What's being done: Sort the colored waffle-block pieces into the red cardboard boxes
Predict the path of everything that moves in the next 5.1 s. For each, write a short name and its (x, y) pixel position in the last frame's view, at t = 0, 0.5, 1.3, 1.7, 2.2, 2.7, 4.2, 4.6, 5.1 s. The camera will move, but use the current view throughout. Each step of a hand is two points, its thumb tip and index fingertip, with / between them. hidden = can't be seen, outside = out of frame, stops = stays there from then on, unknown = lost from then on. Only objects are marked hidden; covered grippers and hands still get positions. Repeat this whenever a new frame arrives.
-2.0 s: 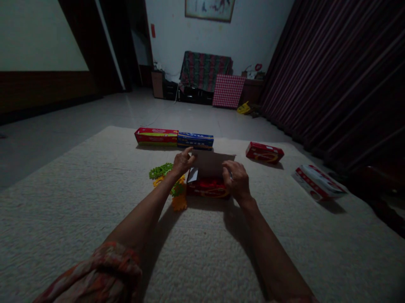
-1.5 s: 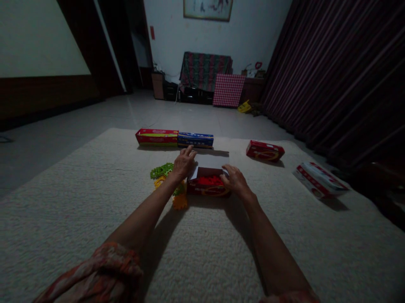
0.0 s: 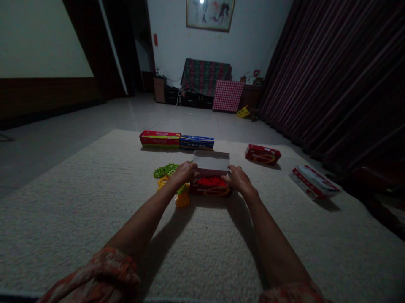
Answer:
dark red cardboard box: (211, 183) (210, 182) (204, 165) (200, 162) (197, 159) (194, 157) (204, 154) (224, 173) (225, 176)
bunch of red waffle blocks: (211, 182) (210, 182) (203, 170) (199, 169) (197, 172) (194, 177) (200, 191) stops
left hand: (196, 174)/(196, 170) (192, 174)/(197, 169) (184, 165)/(188, 157) (179, 165)/(183, 160) (177, 163)/(179, 159) (175, 162)/(176, 157) (185, 155)/(188, 146) (204, 167)/(208, 160) (199, 164)/(201, 161)
right hand: (225, 177)/(228, 168) (229, 179)/(226, 171) (222, 174)/(220, 161) (218, 172)/(216, 164) (216, 168)/(213, 162) (212, 167)/(211, 160) (222, 162)/(220, 151) (242, 173)/(240, 162) (251, 172)/(249, 167)

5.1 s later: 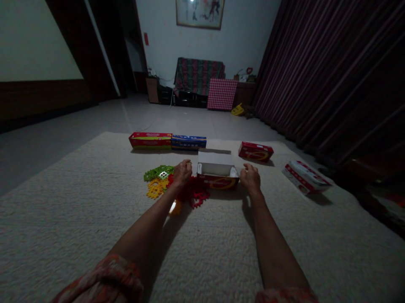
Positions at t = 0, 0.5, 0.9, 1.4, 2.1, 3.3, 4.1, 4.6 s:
dark red cardboard box: (217, 175) (217, 176) (218, 175) (218, 174) (217, 177) (215, 173) (221, 159) (223, 152)
left hand: (189, 164)/(192, 161) (188, 162)/(190, 156) (199, 168)/(199, 159) (200, 171)/(198, 153) (198, 166)/(198, 160) (203, 171)/(204, 172) (193, 160)/(194, 162) (180, 155)/(180, 157)
right hand: (243, 170)/(241, 165) (247, 167)/(247, 162) (235, 171)/(235, 163) (232, 173)/(238, 157) (235, 167)/(236, 166) (228, 176)/(228, 178) (223, 163)/(219, 154) (224, 159)/(219, 147)

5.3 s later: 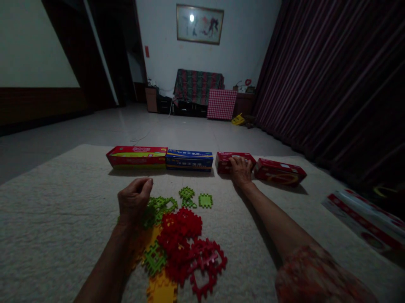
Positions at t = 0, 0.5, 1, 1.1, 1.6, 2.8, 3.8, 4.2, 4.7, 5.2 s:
blue cardboard box: (189, 160) (186, 160) (185, 160) (186, 159) (171, 198) (197, 176) (194, 174) (194, 175) (193, 182) (195, 219)
bunch of red waffle blocks: (190, 248) (190, 248) (190, 248) (190, 248) (190, 248) (190, 234) (181, 229) (176, 226) (142, 288) hidden
bunch of yellow waffle blocks: (152, 261) (152, 261) (152, 261) (152, 261) (152, 261) (151, 245) (143, 234) (143, 234) (122, 248) hidden
left hand: (150, 181)/(151, 182) (150, 182)/(151, 184) (151, 181)/(153, 184) (151, 180)/(154, 183) (133, 205)/(138, 195) (186, 234)/(188, 229) unknown
right hand: (234, 166)/(228, 159) (201, 168)/(197, 153) (196, 166)/(194, 153) (198, 165)/(196, 151) (196, 204)/(191, 180) (214, 184)/(211, 166) (209, 181)/(206, 165) (208, 184)/(207, 166) (208, 192)/(208, 171) (216, 230)/(211, 199)

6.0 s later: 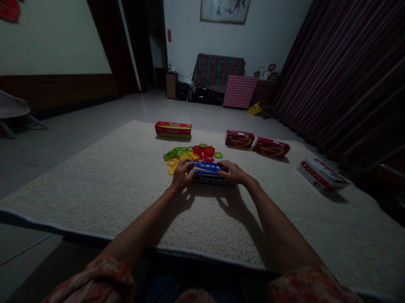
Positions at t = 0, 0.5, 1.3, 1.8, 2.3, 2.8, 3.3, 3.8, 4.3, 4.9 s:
blue cardboard box: (210, 173) (210, 172) (211, 171) (213, 169) (212, 172) (212, 172) (214, 171) (213, 170) (214, 171) (205, 144)
bunch of blue waffle blocks: hidden hidden hidden hidden (214, 173) (214, 173) (214, 173) (214, 173) (214, 172) (205, 145)
left hand: (194, 169)/(194, 165) (195, 173)/(196, 163) (194, 169)/(199, 160) (198, 159)/(199, 152) (194, 154)/(193, 141) (199, 165)/(200, 160) (187, 162)/(195, 157) (189, 163)/(194, 161) (189, 161)/(194, 159) (184, 141)/(187, 135)
right hand: (217, 173)/(214, 163) (218, 174)/(213, 164) (218, 167)/(212, 164) (226, 157)/(224, 154) (229, 163)/(225, 161) (233, 169)/(227, 164) (243, 166)/(239, 167) (237, 168)/(235, 162) (239, 169)/(235, 163) (227, 145)/(225, 139)

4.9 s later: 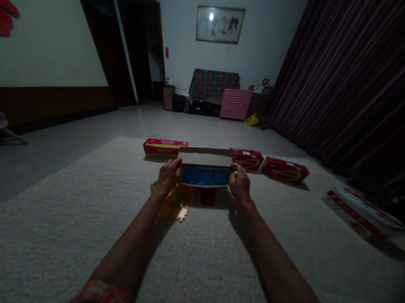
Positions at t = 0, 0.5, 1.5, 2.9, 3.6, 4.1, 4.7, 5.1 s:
blue cardboard box: (204, 172) (201, 172) (202, 170) (196, 164) stops
bunch of blue waffle blocks: (204, 176) (200, 175) (201, 177) (199, 208) stops
left hand: (177, 168)/(181, 160) (175, 169)/(178, 159) (175, 164)/(178, 160) (163, 162)/(163, 156) (163, 164)/(164, 157) stops
right hand: (233, 174)/(230, 164) (226, 176)/(225, 169) (227, 173)/(232, 170) (223, 171)/(223, 171) (221, 172)/(221, 171) stops

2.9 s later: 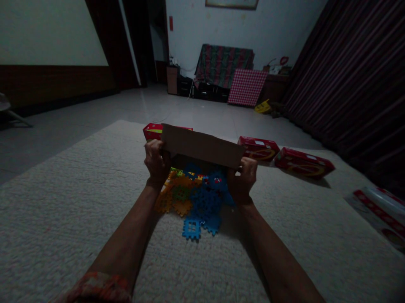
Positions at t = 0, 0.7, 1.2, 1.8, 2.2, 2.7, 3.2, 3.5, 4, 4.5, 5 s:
blue cardboard box: (202, 154) (200, 156) (200, 156) (201, 154) (201, 156) (204, 160) (204, 164) (203, 165) stops
left hand: (163, 150)/(163, 143) (163, 153)/(164, 145) (164, 155)/(166, 146) (164, 153)/(167, 146) (164, 153)/(166, 146) (170, 152)/(174, 147) (161, 149)/(163, 151) (161, 147)/(163, 143) (177, 155)/(175, 147) (176, 159)/(174, 138) (176, 158)/(177, 147)
right hand: (234, 163)/(234, 163) (232, 164)/(232, 163) (230, 166)/(229, 165) (231, 168)/(231, 165) (231, 167)/(231, 166) (232, 166)/(232, 163) (238, 161)/(235, 165) (241, 159)/(241, 158) (231, 165)/(233, 157) (231, 168)/(237, 151) (227, 172)/(229, 159)

